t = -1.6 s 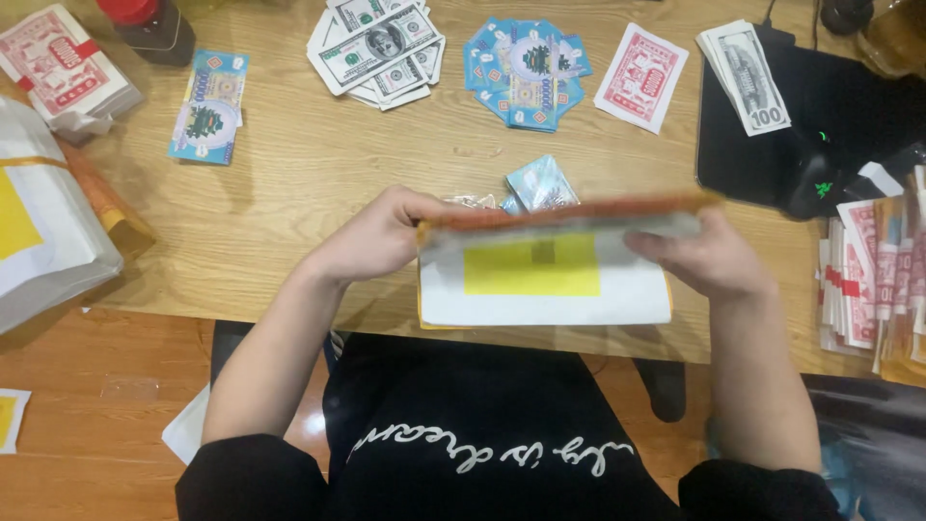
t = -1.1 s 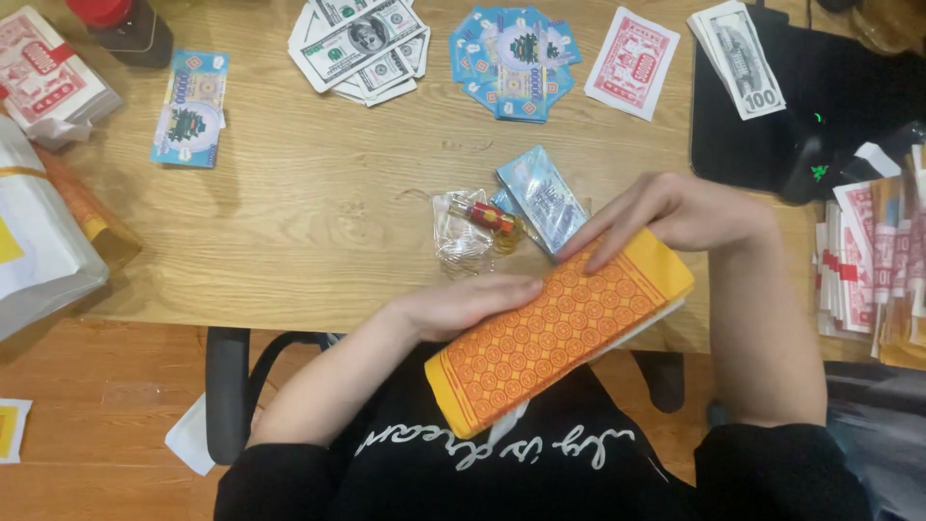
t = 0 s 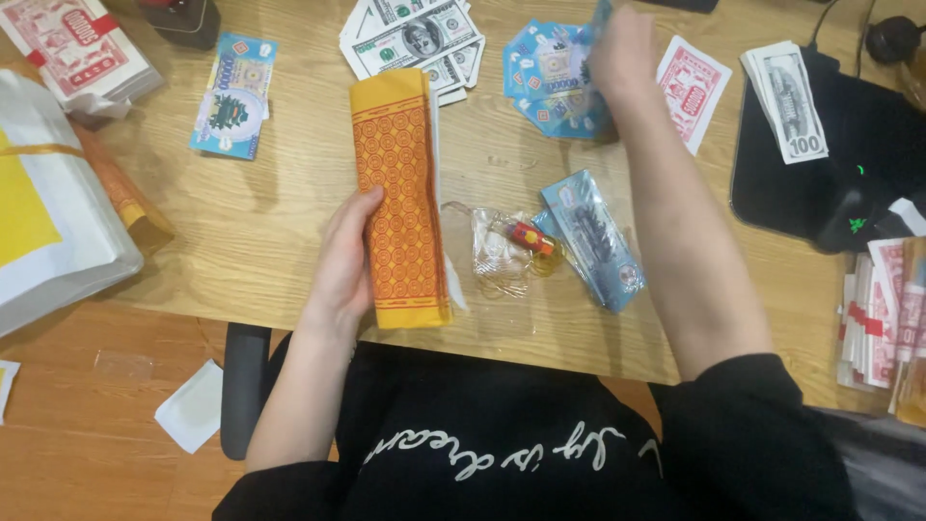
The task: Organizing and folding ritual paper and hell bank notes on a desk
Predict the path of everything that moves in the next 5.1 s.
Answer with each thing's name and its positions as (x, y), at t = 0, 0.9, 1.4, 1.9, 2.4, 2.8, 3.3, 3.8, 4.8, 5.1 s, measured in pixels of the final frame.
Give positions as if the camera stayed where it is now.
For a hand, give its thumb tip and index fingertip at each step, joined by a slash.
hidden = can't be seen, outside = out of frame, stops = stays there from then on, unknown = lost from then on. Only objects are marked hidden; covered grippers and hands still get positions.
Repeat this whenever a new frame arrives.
orange patterned ritual paper stack: (398, 200) (336, 182) (288, 174) (367, 181) (411, 198) (392, 188) (450, 196) (514, 161) (524, 183) (557, 206)
blue hell bank note: (600, 36) (328, 185) (269, 173) (352, 189) (412, 209) (391, 195) (447, 201) (522, 166) (538, 191) (567, 217)
imitation hundred-dollar note: (417, 41) (417, 41) (394, 42) (413, 143) hidden hidden hidden hidden hidden hidden
red and white hell bank note: (690, 93) (690, 93) (690, 93) (690, 93) (690, 93) (685, 81) (660, 94) (688, 173) (552, 204) (568, 236)
left hand: (381, 192)/(387, 193) (333, 201)/(322, 167) (276, 192)/(272, 159) (354, 201)/(351, 164) (401, 220)/(398, 180) (383, 211)/(382, 172) (442, 214)/(446, 182) (495, 175)/(495, 143) (516, 194)/(502, 154) (542, 222)/(530, 173)
right hand: (615, 41)/(608, 42) (442, 153)/(411, 122) (433, 57)/(392, 31) (434, 169)/(426, 176) (484, 196)/(457, 172) (675, 147)/(669, 104) (704, 94)/(696, 80) (733, 164)/(747, 136) (614, 236)/(589, 165) (600, 213)/(576, 184)

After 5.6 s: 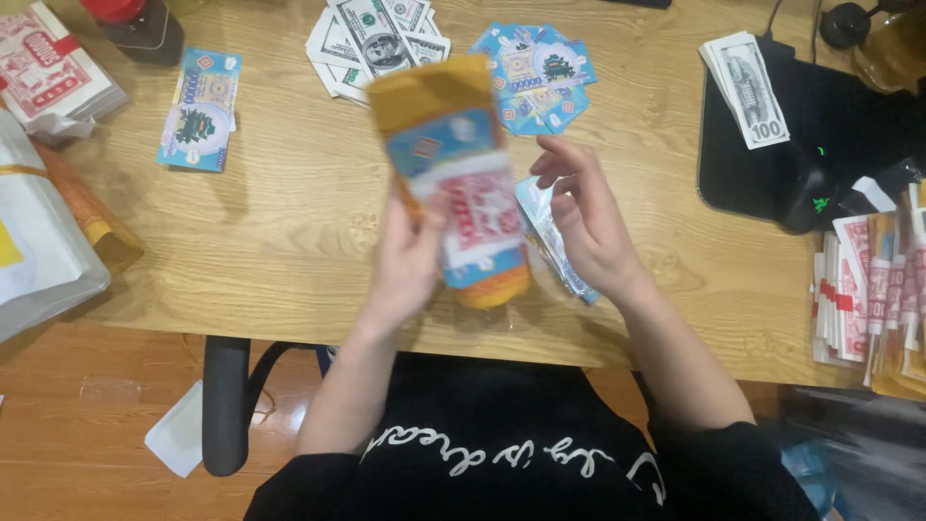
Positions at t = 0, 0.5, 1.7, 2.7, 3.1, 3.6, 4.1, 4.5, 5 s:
orange patterned ritual paper stack: (451, 181) (344, 203) (498, 281) (519, 231) (513, 152) (504, 202) (617, 175) (617, 145) (608, 156)
blue hell bank note: (456, 195) (338, 209) (495, 284) (518, 253) (540, 240) (570, 222) (602, 202) (614, 154) (607, 163)
red and white hell bank note: (475, 210) (360, 218) (503, 299) (522, 262) (533, 227) (550, 173) (580, 215) (609, 173) (603, 185)
thin yellow rubber band: hidden hidden hidden hidden (583, 195) (581, 203) (579, 211) (601, 165) (593, 177)
left hand: (442, 197)/(432, 166) (313, 203)/(323, 179) (483, 261)/(502, 227) (499, 256)/(481, 210) (582, 218)/(568, 222) (551, 302)/(571, 285) (500, 191)/(501, 199) (552, 192)/(537, 119) (548, 183)/(543, 125)
right hand: (545, 204)/(531, 147) (518, 266)/(532, 245) (519, 270)/(520, 263) (534, 243)/(545, 199) (558, 195)/(568, 189) (576, 195)/(561, 187) (626, 188)/(641, 175) (653, 137)/(619, 146) (637, 156)/(615, 147)

